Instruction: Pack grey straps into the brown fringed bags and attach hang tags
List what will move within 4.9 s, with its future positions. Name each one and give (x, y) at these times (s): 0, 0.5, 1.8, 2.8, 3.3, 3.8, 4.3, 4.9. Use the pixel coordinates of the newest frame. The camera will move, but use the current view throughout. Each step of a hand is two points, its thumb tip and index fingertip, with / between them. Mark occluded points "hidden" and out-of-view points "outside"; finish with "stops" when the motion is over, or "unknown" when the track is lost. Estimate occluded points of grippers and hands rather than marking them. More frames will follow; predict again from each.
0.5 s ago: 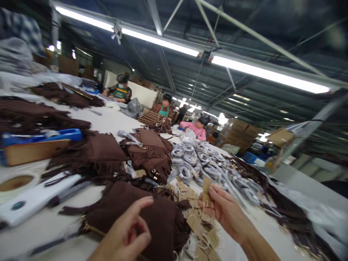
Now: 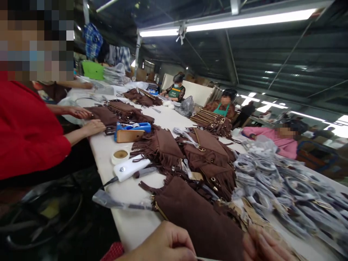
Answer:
brown fringed bag: (196, 217) (196, 217) (197, 207) (195, 203) stops
brown paper hang tag: (269, 239) (200, 219) hidden hidden hidden hidden hidden hidden
left hand: outside (166, 218)/(163, 228) (156, 194)/(150, 197) (158, 192)/(153, 195) (152, 199)/(153, 196) (146, 195)/(151, 194) (148, 198)/(151, 203) (146, 193)/(149, 197)

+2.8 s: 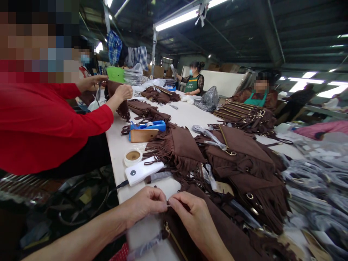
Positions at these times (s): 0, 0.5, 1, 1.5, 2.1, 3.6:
left hand: (169, 208)/(163, 208) (161, 215)/(164, 209) (155, 207)/(162, 205) (157, 211)/(162, 217) (155, 205)/(158, 210) (159, 189)/(169, 183)
right hand: (171, 201)/(170, 213) (178, 210)/(176, 218) (174, 212)/(172, 220) (169, 212)/(166, 218) (171, 214)/(167, 219) (164, 203)/(166, 211)

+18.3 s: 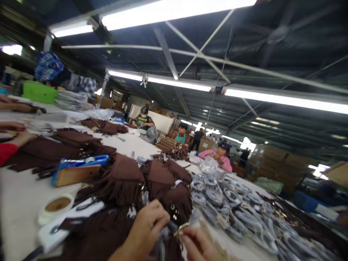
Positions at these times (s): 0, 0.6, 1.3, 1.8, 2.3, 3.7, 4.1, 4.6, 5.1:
brown fringed bag: (109, 238) (109, 238) (141, 246) (131, 246) (140, 244) (128, 251) (128, 248) (130, 246) (136, 240)
coiled grey wrapped strap: (163, 243) outside outside outside stops
left hand: (170, 215)/(168, 230) (190, 252)/(184, 239) (125, 232)/(124, 245) outside/(112, 250) (107, 230)/(109, 235) unknown

